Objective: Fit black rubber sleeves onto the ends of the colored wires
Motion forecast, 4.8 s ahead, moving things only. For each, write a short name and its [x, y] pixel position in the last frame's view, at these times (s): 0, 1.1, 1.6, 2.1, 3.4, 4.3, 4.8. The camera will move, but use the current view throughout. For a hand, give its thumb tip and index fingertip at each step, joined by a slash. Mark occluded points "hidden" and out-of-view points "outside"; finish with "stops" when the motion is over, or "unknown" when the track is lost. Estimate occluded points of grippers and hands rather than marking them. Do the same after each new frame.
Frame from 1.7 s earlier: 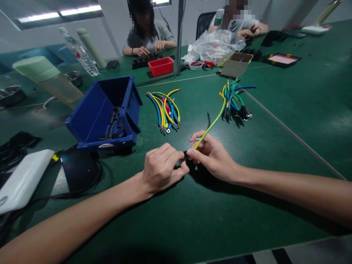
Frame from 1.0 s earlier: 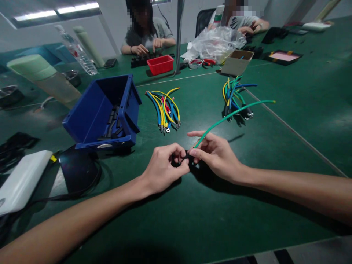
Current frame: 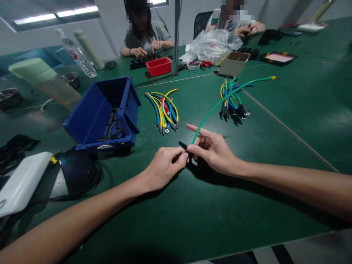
yellow-green wire: [224, 98] [214, 103] [207, 99] [205, 94] [256, 77] [241, 83] [233, 86]
black rubber sleeve: [190, 155] [184, 155] [185, 154] [185, 153] [249, 112] [243, 108] [240, 106]
left hand: [187, 155]/[186, 165] [90, 48]/[79, 64] [119, 127]/[118, 123] [130, 119]/[119, 120] [123, 113]/[125, 112] stops
right hand: [186, 148]/[184, 125] [184, 148]/[184, 123] [183, 149]/[182, 125] [184, 148]/[180, 124] [253, 107]/[247, 96] unknown

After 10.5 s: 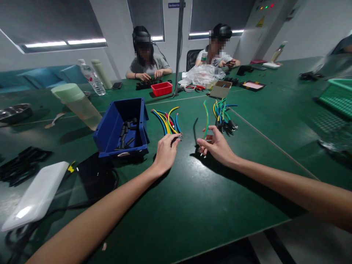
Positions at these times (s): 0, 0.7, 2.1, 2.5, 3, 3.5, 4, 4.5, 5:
yellow-green wire: [207, 120] [222, 112] [235, 124] [239, 122] [238, 122] [237, 122] [237, 121] [236, 122] [233, 123]
left hand: [179, 139]/[183, 136] [181, 141]/[184, 132] [184, 144]/[186, 141] [185, 145]/[188, 143] [188, 146]/[191, 143] [189, 147]/[191, 144] stops
right hand: [196, 139]/[203, 132] [205, 135]/[212, 134] [203, 141]/[210, 140] [203, 141]/[211, 142] stops

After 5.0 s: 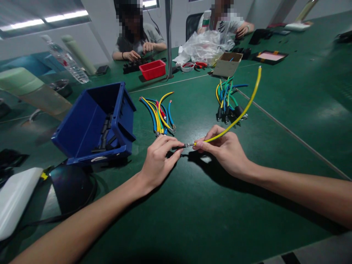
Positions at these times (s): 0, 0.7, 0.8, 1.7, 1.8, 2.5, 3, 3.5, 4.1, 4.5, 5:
yellow-green wire: [243, 114] [246, 116] [245, 117] [253, 112] [253, 111] [254, 112] [250, 114] [252, 116] [249, 120] [244, 121] [248, 120]
black rubber sleeve: [179, 147] [181, 147] [181, 148] [181, 150] [182, 150] [182, 150] [183, 153] [186, 154] stops
left hand: [181, 150]/[184, 146] [185, 151]/[184, 148] [186, 151]/[184, 147] [189, 156]/[185, 146] [189, 156]/[185, 146] [190, 156]/[187, 145] [192, 159]/[189, 149] [193, 161]/[192, 151] [194, 161]/[194, 151] [195, 161]/[195, 151] [196, 161]/[197, 152]
right hand: [196, 144]/[207, 142] [199, 144]/[210, 143] [199, 144]/[211, 143] [198, 146]/[211, 145] [198, 146]/[211, 145] [196, 147]/[209, 145] [190, 153]/[204, 149] [194, 155]/[206, 152] [192, 156]/[203, 154] stops

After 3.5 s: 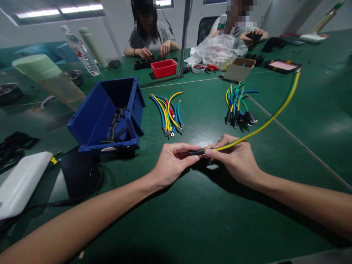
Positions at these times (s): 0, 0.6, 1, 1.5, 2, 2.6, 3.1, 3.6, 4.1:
yellow-green wire: [269, 121] [265, 125] [260, 125] [264, 125] [256, 124] [249, 125] [245, 124] [249, 117] [239, 117]
black rubber sleeve: [196, 153] [198, 153] [198, 153] [198, 154] [197, 152] [200, 154] [201, 153] [202, 155] [204, 156]
left hand: [204, 160]/[202, 150] [204, 160]/[204, 150] [205, 160]/[205, 151] [206, 160]/[207, 152] [197, 156]/[200, 154] [198, 158]/[200, 161] [197, 158]/[201, 158] [198, 159]/[198, 157] [200, 161]/[196, 160]
right hand: [205, 154]/[216, 153] [203, 155]/[213, 154] [203, 156]/[212, 154] [203, 155]/[211, 154] [205, 152]/[214, 153] [205, 153]/[212, 155] [204, 153]/[209, 154] [204, 156]/[209, 153] [203, 165]/[210, 149]

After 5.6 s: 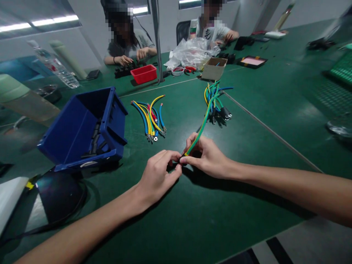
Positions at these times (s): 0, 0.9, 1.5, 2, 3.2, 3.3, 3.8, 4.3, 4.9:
yellow-green wire: [208, 114] [211, 114] [182, 93] [185, 83] [217, 76] [218, 79] [231, 97] [224, 94] [224, 94]
black rubber sleeve: [183, 158] [179, 154] [168, 146] [173, 138] [210, 107] [211, 110] [216, 115] [212, 116] [212, 116]
left hand: [179, 165]/[182, 161] [181, 158]/[176, 157] [172, 148]/[166, 149] [177, 139]/[170, 140] [208, 111]/[206, 111] [210, 112]/[207, 112] [211, 115]/[211, 116] [210, 113]/[210, 113] [208, 103]/[209, 104]
right hand: [180, 162]/[188, 150] [180, 167]/[181, 158] [182, 178]/[181, 180] [183, 179]/[181, 179] [184, 180]/[182, 178] [184, 180]/[182, 178] [184, 179]/[181, 179] [184, 180]/[181, 179] [185, 171]/[182, 171]

